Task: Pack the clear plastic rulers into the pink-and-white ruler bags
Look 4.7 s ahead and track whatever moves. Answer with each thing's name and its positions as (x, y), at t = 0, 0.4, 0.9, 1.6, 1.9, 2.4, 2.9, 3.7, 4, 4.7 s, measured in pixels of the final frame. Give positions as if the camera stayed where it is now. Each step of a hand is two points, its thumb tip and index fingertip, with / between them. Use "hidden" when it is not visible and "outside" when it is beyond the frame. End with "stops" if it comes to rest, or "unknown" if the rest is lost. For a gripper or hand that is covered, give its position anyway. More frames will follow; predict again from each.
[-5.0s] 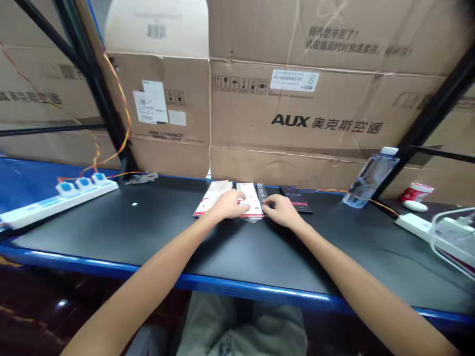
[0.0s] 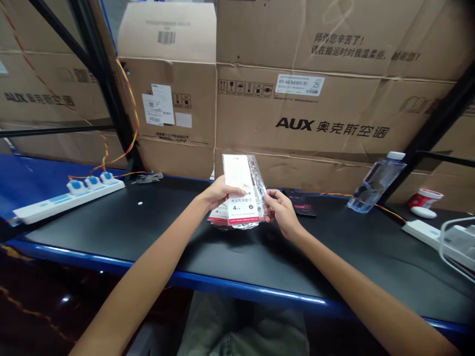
pink-and-white ruler bag: (240, 189) (240, 188) (228, 177) (231, 184) (235, 188) (236, 189) (244, 191) (242, 187) (239, 182) (238, 180)
clear plastic ruler: (258, 185) (258, 185) (252, 185) (253, 185) (256, 187) (251, 186) (252, 185) (244, 179) (240, 173) (238, 172)
left hand: (247, 196)/(249, 182) (244, 193)/(246, 182) (232, 180)/(234, 172) (233, 187)/(233, 180) (239, 192)/(240, 184) (240, 193)/(242, 185) (248, 196)/(250, 187) (249, 189)/(249, 181) (247, 184)/(246, 176) (246, 182)/(245, 175)
right hand: (263, 194)/(265, 197) (263, 195)/(266, 198) (263, 200)/(266, 202) (264, 197)/(264, 199) (262, 198)/(264, 202) (259, 201)/(262, 205) (258, 200)/(265, 207) (262, 198)/(258, 196) (263, 198)/(263, 198) (263, 197)/(266, 195)

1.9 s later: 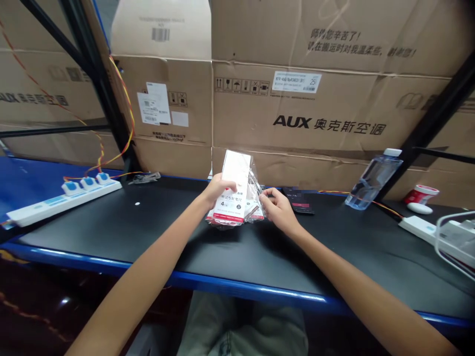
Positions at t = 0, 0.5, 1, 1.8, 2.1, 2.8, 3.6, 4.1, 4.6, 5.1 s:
pink-and-white ruler bag: (233, 187) (234, 188) (242, 190) (240, 186) (237, 181) (236, 179) (249, 202) (278, 191) (270, 199) (257, 203)
clear plastic ruler: (254, 186) (249, 185) (250, 184) (242, 178) (237, 172) (236, 170) (256, 187) hidden hidden hidden
left hand: (236, 191)/(237, 183) (238, 192)/(240, 184) (246, 195)/(247, 186) (247, 188)/(247, 180) (245, 183)/(244, 175) (244, 181)/(243, 173) (259, 204)/(262, 194) (262, 202)/(257, 206) (244, 209)/(249, 208) (237, 199)/(236, 202)
right hand: (260, 196)/(262, 200) (257, 199)/(260, 203) (256, 199)/(263, 205) (260, 196)/(256, 195) (261, 197)/(261, 196) (261, 195)/(263, 193) (259, 197)/(258, 200) (281, 185)/(284, 187) (272, 192)/(275, 195) (263, 201)/(262, 195)

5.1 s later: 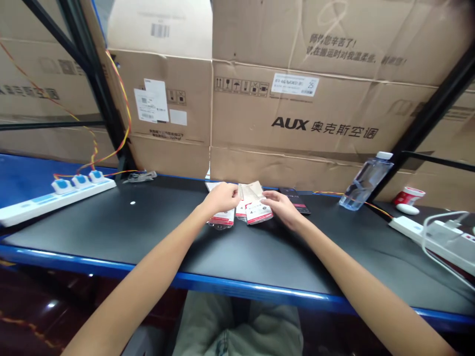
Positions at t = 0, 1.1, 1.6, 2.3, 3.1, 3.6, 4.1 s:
pink-and-white ruler bag: hidden (220, 200) (219, 196) (230, 192) (241, 195) (236, 187) (233, 198)
left hand: (236, 198)/(235, 202) (226, 202)/(218, 183) (223, 194)/(212, 180) (226, 185)/(227, 179) (238, 182)/(229, 181) (232, 180)/(227, 179) (238, 197)/(230, 184)
right hand: (261, 201)/(260, 195) (256, 227)/(256, 199) (249, 215)/(252, 208) (252, 207)/(250, 202) (258, 203)/(256, 198) (263, 209)/(265, 210) (268, 204)/(270, 198)

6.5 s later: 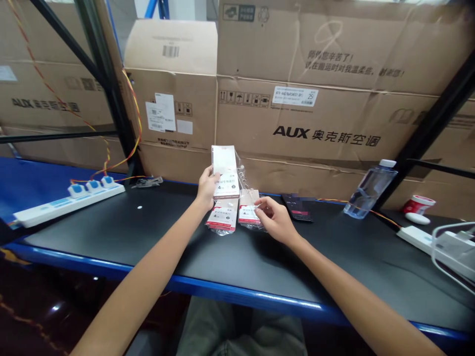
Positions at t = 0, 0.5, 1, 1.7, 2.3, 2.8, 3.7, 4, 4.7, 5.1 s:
pink-and-white ruler bag: (226, 173) (239, 180) (242, 190) (234, 187) (226, 181) (240, 192) (239, 192) (238, 191) (229, 184) (242, 192)
clear plastic ruler: (247, 187) (260, 201) (265, 204) (255, 199) (249, 193) (254, 194) (249, 190) (246, 188) (236, 181) (246, 182)
left hand: (222, 174)/(219, 166) (234, 182)/(235, 171) (237, 190)/(237, 181) (239, 184)/(234, 178) (226, 178)/(223, 174) (242, 189)/(240, 183) (243, 191)/(237, 182) (243, 190)/(235, 182) (233, 183)/(223, 177) (248, 191)/(241, 182)
right hand: (257, 210)/(255, 207) (261, 204)/(260, 203) (264, 201)/(263, 199) (257, 209)/(257, 198) (259, 211)/(256, 200) (259, 205)/(261, 198) (255, 211)/(251, 202) (253, 214)/(250, 204) (254, 213)/(249, 211) (265, 198)/(266, 193)

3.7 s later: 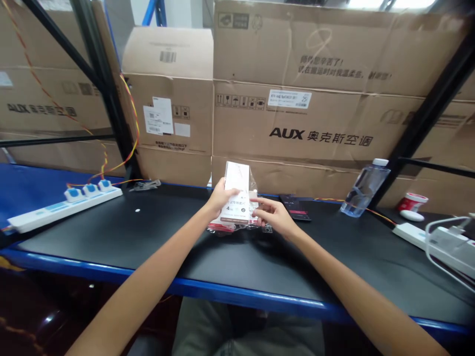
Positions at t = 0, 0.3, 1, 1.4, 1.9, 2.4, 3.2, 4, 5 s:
pink-and-white ruler bag: (237, 193) (236, 192) (227, 185) (240, 192) (241, 189) (256, 205) (258, 198) (258, 195) (248, 208)
clear plastic ruler: (246, 190) (244, 188) (234, 182) (244, 182) (243, 179) (254, 192) (261, 185) hidden hidden
left hand: (241, 192)/(235, 183) (241, 190)/(233, 183) (231, 184)/(221, 178) (245, 191)/(239, 183) (243, 185)/(240, 179) (254, 205)/(255, 201) (251, 205)/(256, 199) (246, 209)/(246, 206) (230, 207)/(224, 202)
right hand: (253, 211)/(249, 202) (251, 213)/(249, 204) (252, 213)/(247, 211) (263, 197)/(264, 193) (258, 202)/(255, 202) (263, 198)/(261, 199) (265, 198)/(262, 199) (268, 196)/(266, 203) (272, 208)/(271, 201)

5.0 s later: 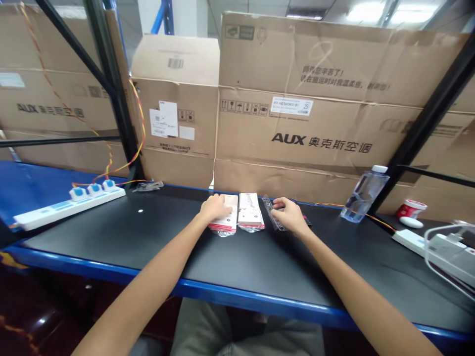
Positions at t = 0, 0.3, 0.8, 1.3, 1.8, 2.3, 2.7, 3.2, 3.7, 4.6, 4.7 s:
pink-and-white ruler bag: (226, 213) (224, 212) (224, 215) (223, 213) (223, 203) (231, 199) (233, 198) (239, 200) (241, 209) (244, 214) (246, 214)
clear plastic ruler: (272, 213) (275, 206) (270, 214) (267, 213) (260, 206) (257, 213) (257, 213) (260, 215) (259, 219) (249, 230) (249, 231)
left hand: (232, 209)/(226, 204) (229, 207)/(226, 204) (238, 212)/(236, 211) (231, 208)/(226, 203) (229, 200)/(228, 194) (231, 198)/(231, 192) (232, 193)/(232, 189) (237, 197)/(240, 190) (243, 205)/(247, 197) (246, 207)/(250, 200) (246, 207)/(250, 200)
right hand: (274, 212)/(273, 204) (276, 207)/(275, 199) (273, 214)/(271, 208) (273, 213)/(271, 205) (265, 211)/(263, 201) (262, 217)/(257, 209) (261, 216)/(258, 208) (262, 214)/(260, 207) (257, 212)/(260, 210) (255, 219)/(254, 210) (256, 219)/(256, 211)

